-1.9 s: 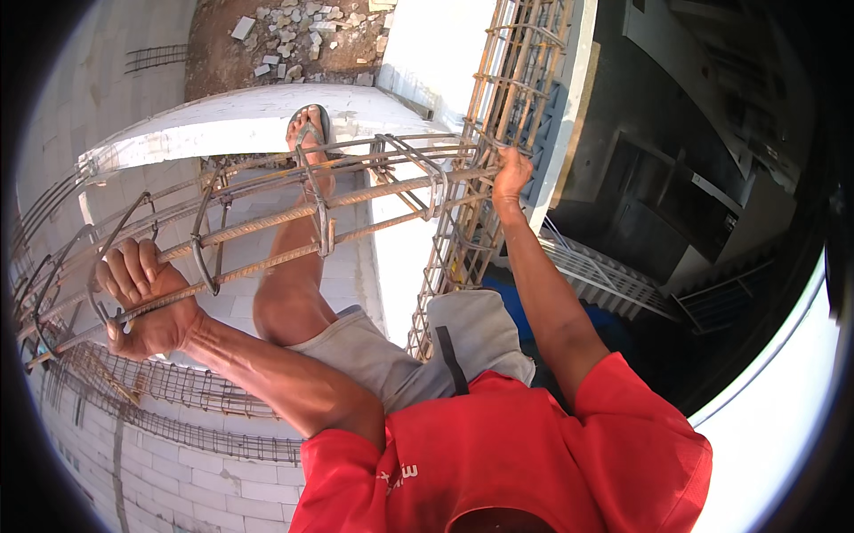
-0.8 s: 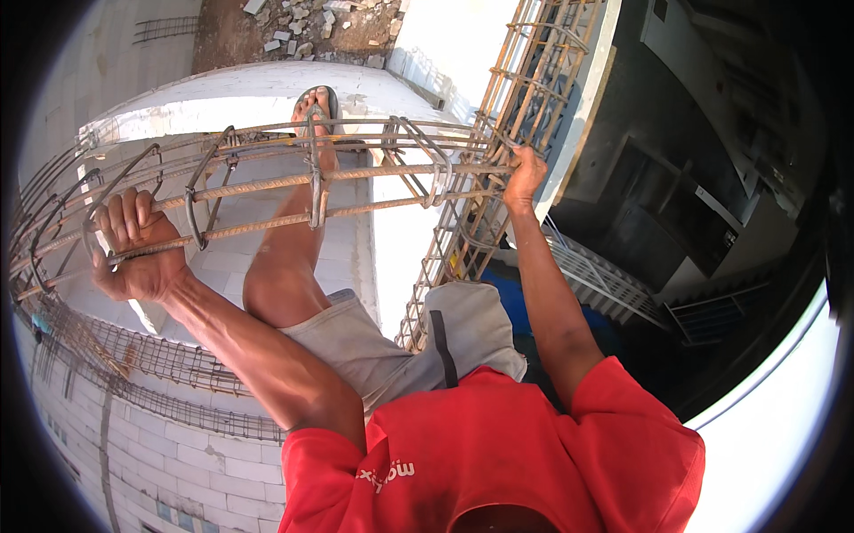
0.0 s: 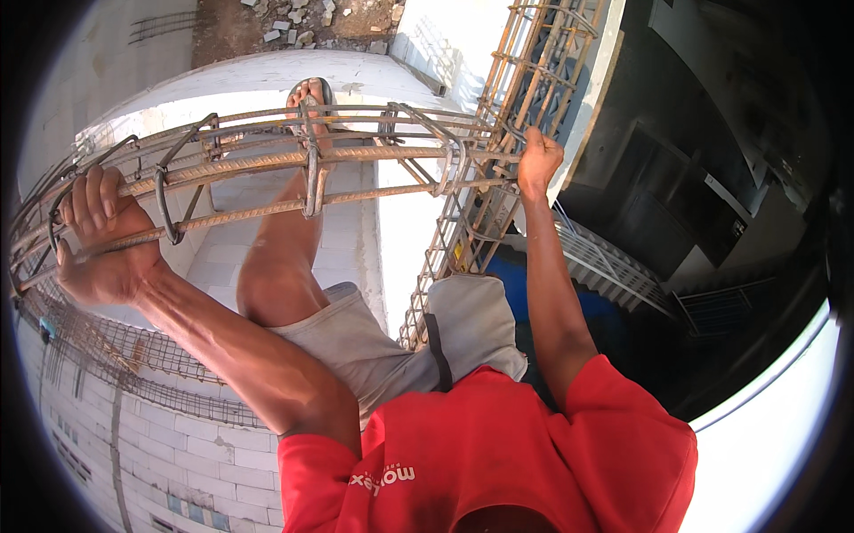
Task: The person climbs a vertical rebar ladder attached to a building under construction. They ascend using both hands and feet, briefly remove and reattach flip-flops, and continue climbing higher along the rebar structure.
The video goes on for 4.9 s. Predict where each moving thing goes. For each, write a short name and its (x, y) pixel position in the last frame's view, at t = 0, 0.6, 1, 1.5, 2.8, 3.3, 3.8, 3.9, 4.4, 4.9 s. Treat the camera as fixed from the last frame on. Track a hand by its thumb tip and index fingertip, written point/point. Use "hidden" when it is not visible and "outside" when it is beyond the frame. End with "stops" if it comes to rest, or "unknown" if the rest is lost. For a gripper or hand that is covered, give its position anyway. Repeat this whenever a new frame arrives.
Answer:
long rusty rebar cage: (171, 184) (173, 160) (179, 158) (171, 181) (198, 188) (201, 212) (209, 221) (210, 223) (211, 220) (215, 172)
left hand: (70, 258)/(71, 223) (61, 225)/(62, 195) (59, 227)/(62, 205) (58, 291)/(53, 256) (90, 298)/(86, 274) (105, 357)/(87, 323) (117, 344)/(108, 323) (114, 338)/(107, 320) (122, 351)/(108, 322) (110, 263)/(108, 245)
right hand: (532, 133)/(533, 153) (505, 171)/(516, 158) (506, 164)/(505, 156) (504, 155)/(503, 147) (500, 144)/(504, 141) (497, 149)/(494, 142) (504, 155)/(494, 140) (503, 156)/(491, 141) (499, 165)/(484, 137) (496, 157)/(487, 130)

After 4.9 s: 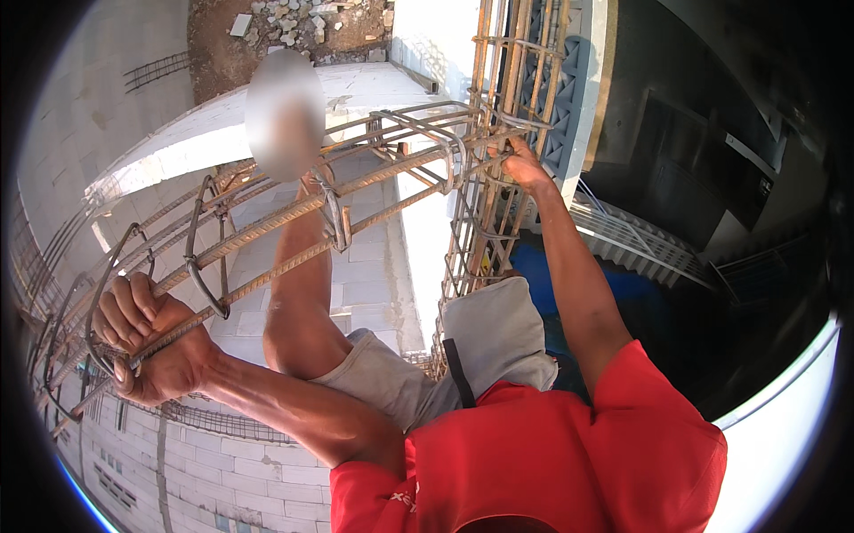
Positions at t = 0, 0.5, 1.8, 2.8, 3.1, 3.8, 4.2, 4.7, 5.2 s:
long rusty rebar cage: (203, 253) (198, 229) (176, 166) (182, 189) (185, 187) (185, 198) (187, 207) (186, 215) (199, 205)
left hand: (123, 370)/(119, 349) (113, 308)/(119, 297) (99, 218)/(105, 196) (119, 223)/(126, 208) (117, 224)/(124, 210) (106, 247)/(110, 244) (109, 261)/(111, 264) (111, 270)/(112, 271) (125, 268)/(121, 263)
right hand: (507, 169)/(493, 140) (501, 166)/(502, 138) (497, 168)/(503, 138) (500, 199)/(498, 189) (465, 157)/(453, 153) (444, 123)/(438, 124) (442, 131)/(435, 132) (439, 132)/(431, 134) (438, 135)/(428, 137)

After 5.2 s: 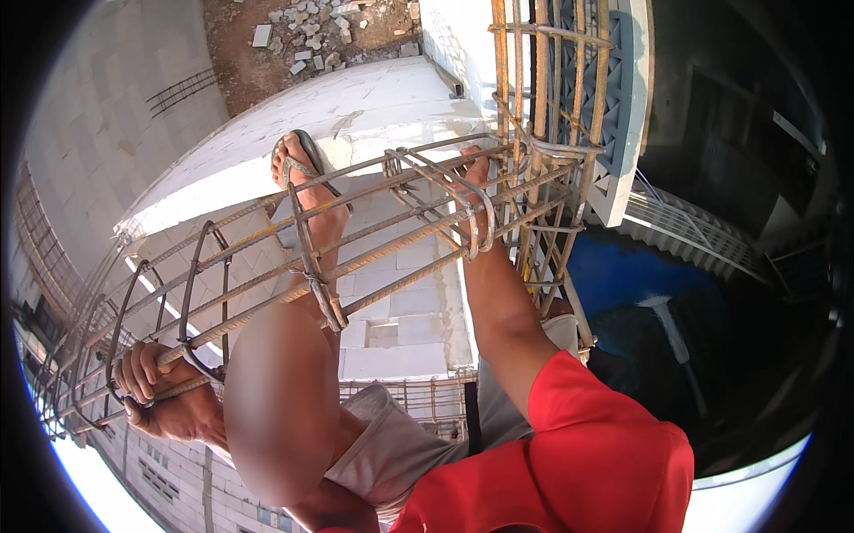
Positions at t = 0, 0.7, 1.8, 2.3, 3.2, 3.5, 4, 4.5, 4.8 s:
long rusty rebar cage: (190, 309) (177, 291) (188, 275) (184, 261) (158, 261) (153, 270) (148, 339) (146, 352) (150, 356)
left hand: (135, 414)/(132, 399) (106, 363)/(112, 357) (129, 309)/(134, 309) (131, 286)/(136, 282) (155, 248)/(164, 245) (164, 257)/(174, 252) (159, 321)/(169, 314) (167, 336)/(177, 330) (164, 338)/(174, 334)
right hand: (465, 145)/(454, 148) (590, 196)/(585, 194) (536, 210)/(550, 220) (538, 211)/(537, 219) (544, 202)/(540, 215) (551, 192)/(547, 202) (563, 186)/(553, 197) (564, 185)/(553, 193) (557, 180)/(549, 193)

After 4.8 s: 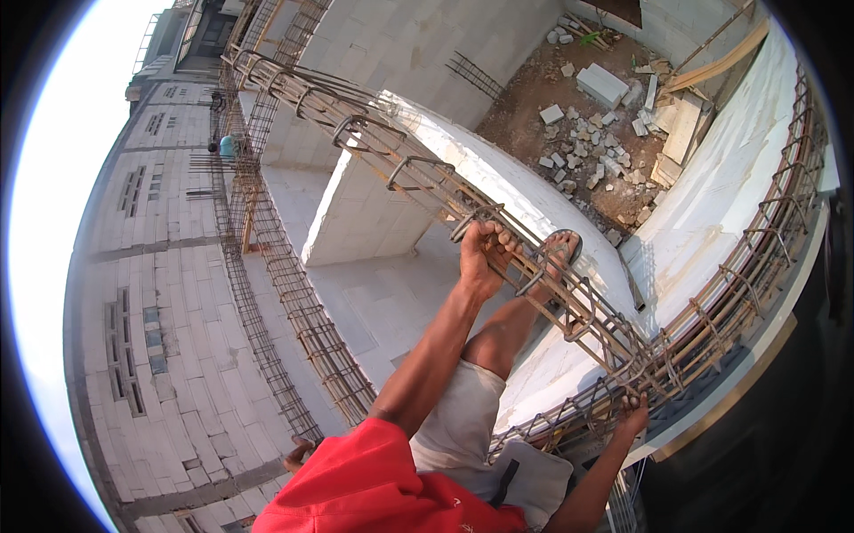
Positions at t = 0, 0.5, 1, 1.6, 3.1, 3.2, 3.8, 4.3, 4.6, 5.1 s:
long rusty rebar cage: (456, 203) (461, 196) (494, 196) (497, 204) (492, 215) (495, 215) (500, 221) (498, 213) stops
left hand: (489, 218)/(498, 227) (498, 216)/(505, 223) (501, 202)/(504, 209) (494, 201)/(499, 208) (494, 205)/(500, 210) (494, 205)/(500, 210) (489, 199)/(495, 203) (486, 193)/(492, 199) stops
right hand: (648, 391)/(640, 393) (650, 393)/(640, 398) (644, 395)/(637, 395) (643, 390)/(634, 392) (642, 391)/(637, 394) (641, 391)/(636, 394) (675, 360)/(684, 380) (672, 357)/(687, 374) (669, 359)/(680, 375) (668, 359)/(678, 376)

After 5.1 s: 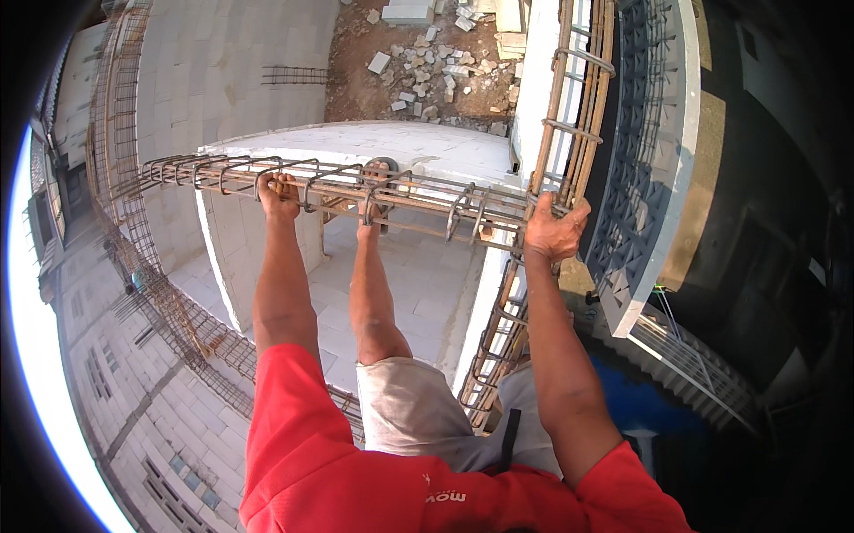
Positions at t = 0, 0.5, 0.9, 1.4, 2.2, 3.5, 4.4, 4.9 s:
long rusty rebar cage: (291, 184) (293, 181) (296, 177) (297, 177) (299, 175) (303, 172) (327, 170) (316, 178)
left hand: (270, 173)/(274, 177) (274, 169)/(278, 173) (275, 166)/(280, 170) (277, 165)/(282, 168) (278, 160)/(284, 164) (280, 160)/(287, 162) (281, 157)/(290, 159) (279, 172)/(288, 179)
right hand: (549, 194)/(579, 204) (548, 191)/(586, 200) (549, 191)/(587, 200) (547, 191)/(582, 201) (547, 189)/(586, 198) (553, 189)/(585, 204) (590, 188)/(590, 193) (575, 190)/(571, 198)

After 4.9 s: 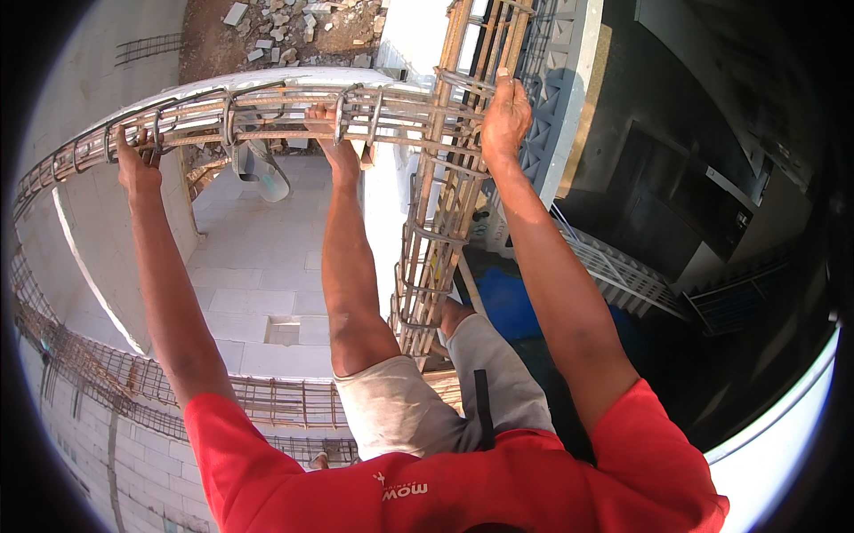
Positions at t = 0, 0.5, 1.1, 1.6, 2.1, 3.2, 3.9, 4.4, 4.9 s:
gray flip-flop: (262, 169) (257, 168) (284, 241) (273, 137) (277, 115) (263, 104) (269, 112) (276, 144) (272, 128)
left hand: (122, 131)/(135, 138) (254, 161)/(232, 162) (275, 225)/(270, 234) (279, 128)/(258, 120) (267, 85)/(242, 89) (255, 82)/(237, 81) (260, 77)/(239, 78) (264, 78)/(246, 75) (253, 76)/(233, 74)
right hand: (506, 72)/(494, 85) (514, 72)/(497, 87) (516, 72)/(504, 80) (509, 68)/(503, 71) (507, 64)/(493, 73) (469, 159)/(478, 153) (471, 156)/(482, 154) (475, 151)/(484, 151) (469, 148)/(480, 148)

